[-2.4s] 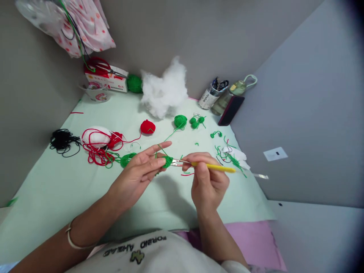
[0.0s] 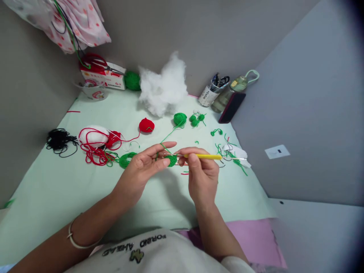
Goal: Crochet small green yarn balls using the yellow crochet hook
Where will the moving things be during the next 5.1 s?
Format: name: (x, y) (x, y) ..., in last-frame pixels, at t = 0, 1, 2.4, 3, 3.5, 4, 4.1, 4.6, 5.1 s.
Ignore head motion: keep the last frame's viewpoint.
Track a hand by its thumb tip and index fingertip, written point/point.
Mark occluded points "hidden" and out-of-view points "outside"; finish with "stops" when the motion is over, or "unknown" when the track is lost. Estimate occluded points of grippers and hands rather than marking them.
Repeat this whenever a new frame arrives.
yellow crochet hook: (205, 156) (188, 181) (203, 162) (205, 161) (210, 166) (206, 161) (206, 162) (210, 157) (211, 168)
right hand: (188, 153)/(179, 154) (178, 162)/(168, 156) (186, 156)/(176, 156) (188, 155)/(181, 154) (190, 161)/(179, 158) (191, 157)/(181, 158) (188, 157)/(179, 158) (196, 155)/(186, 158) (188, 162)/(180, 158)

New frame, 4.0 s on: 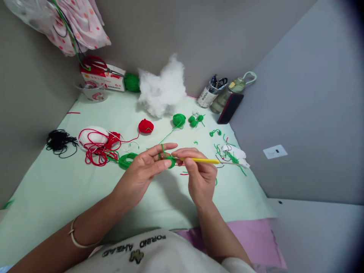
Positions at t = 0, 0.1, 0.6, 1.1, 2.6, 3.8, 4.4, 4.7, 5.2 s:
yellow crochet hook: (204, 161) (204, 162) (208, 157) (209, 168) (208, 165) (206, 155) (209, 150) (210, 155) (211, 154)
small green crochet piece: (171, 162) (171, 162) (169, 162) (165, 158) (165, 160) (177, 167) (173, 166) (176, 161) (175, 159)
left hand: (172, 158)/(174, 144) (172, 159)/(174, 144) (172, 159)/(173, 145) (171, 155)/(175, 146) (167, 161)/(171, 148) (181, 164)/(183, 145) (177, 161)/(183, 145) (180, 155)/(183, 141) (180, 153)/(179, 137)
right hand: (189, 157)/(179, 158) (187, 157)/(177, 158) (194, 155)/(184, 158) (187, 162)/(179, 158) (189, 162)/(179, 160) (201, 151)/(189, 154) (202, 148)/(191, 155) (198, 151)/(187, 153) (201, 150)/(189, 152)

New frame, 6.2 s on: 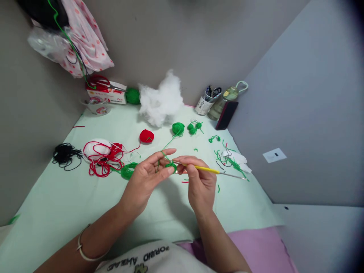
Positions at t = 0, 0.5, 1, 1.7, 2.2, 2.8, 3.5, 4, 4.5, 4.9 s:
yellow crochet hook: (204, 169) (199, 169) (204, 166) (208, 161) (204, 169) (207, 161) (209, 174) (209, 194) (207, 187) (198, 183)
left hand: (176, 165)/(175, 150) (174, 162)/(171, 145) (174, 162)/(174, 149) (173, 163)/(174, 149) (178, 166)/(176, 148) (174, 169)/(174, 151) (172, 169)/(171, 154) (177, 169)/(168, 147) (173, 165)/(175, 152) (177, 167)/(175, 151)
right hand: (187, 162)/(179, 162) (184, 165)/(175, 163) (189, 162)/(183, 161) (195, 160)/(187, 162) (190, 164)/(183, 164) (198, 159)/(189, 164) (193, 171)/(183, 169) (189, 182)/(180, 175) (187, 175)/(177, 172) (180, 171)/(172, 166)

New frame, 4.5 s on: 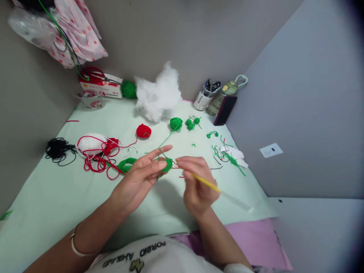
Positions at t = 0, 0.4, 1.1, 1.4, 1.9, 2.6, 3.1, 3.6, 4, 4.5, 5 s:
yellow crochet hook: (205, 182) (195, 178) (204, 156) (207, 171) (211, 162) (198, 163) (205, 163) (201, 163) (208, 171) (204, 155) (205, 178)
left hand: (170, 160)/(172, 146) (174, 162)/(172, 145) (168, 161)/(171, 149) (169, 160)/(169, 146) (169, 158)/(174, 147) (171, 160)/(173, 147) (169, 162)/(171, 149) (171, 161)/(174, 149) (170, 157)/(174, 150) (171, 163)/(177, 154) (171, 163)/(173, 151)
right hand: (185, 170)/(175, 166) (178, 166)/(169, 161) (193, 155)/(184, 158) (189, 165)/(178, 162) (193, 161)/(182, 159) (186, 159)/(178, 158) (189, 161)/(179, 161) (188, 160)/(178, 160) (186, 164)/(179, 160) (195, 154)/(186, 157) (184, 169)/(173, 166)

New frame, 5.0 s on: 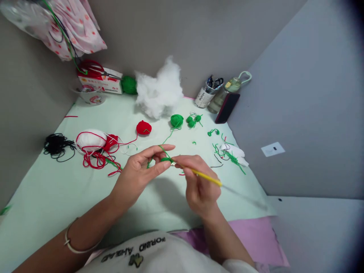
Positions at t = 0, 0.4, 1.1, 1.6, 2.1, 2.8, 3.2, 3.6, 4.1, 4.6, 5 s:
yellow crochet hook: (206, 177) (211, 158) (204, 158) (208, 156) (203, 175) (206, 155) (200, 186) (204, 161) (211, 159) (203, 152) (188, 191)
left hand: (171, 160)/(173, 148) (170, 158)/(175, 144) (169, 159)/(175, 148) (171, 163)/(173, 147) (170, 161)/(171, 145) (170, 164)/(172, 148) (170, 163)/(168, 143) (170, 160)/(174, 148) (166, 155)/(173, 149) (169, 161)/(172, 147) (171, 159)/(170, 141)
right hand: (184, 167)/(173, 163) (193, 157)/(183, 156) (191, 155)/(181, 156) (195, 156)/(183, 158) (182, 170)/(171, 164) (196, 154)/(185, 158) (178, 172)/(168, 167) (190, 159)/(179, 159) (193, 157)/(183, 156) (195, 151)/(185, 155) (178, 169)/(166, 166)

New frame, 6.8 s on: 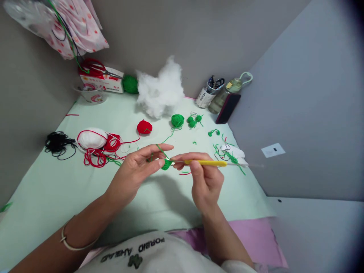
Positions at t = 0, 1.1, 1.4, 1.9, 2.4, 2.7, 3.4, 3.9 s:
yellow crochet hook: (208, 162) (213, 160) (205, 155) (201, 187) (205, 165) (205, 172) (208, 158) (195, 185)
left hand: (165, 159)/(170, 149) (167, 154)/(174, 147) (173, 161)/(177, 148) (174, 161)/(173, 142) (176, 161)/(178, 147) (170, 155)/(176, 148) (170, 163)/(172, 148) (170, 158)/(174, 146)
right hand: (192, 161)/(181, 159) (193, 158)/(186, 156) (191, 153)/(182, 154) (180, 171)/(170, 164) (184, 160)/(176, 159) (185, 164)/(176, 159) (193, 158)/(182, 160) (182, 168)/(171, 164)

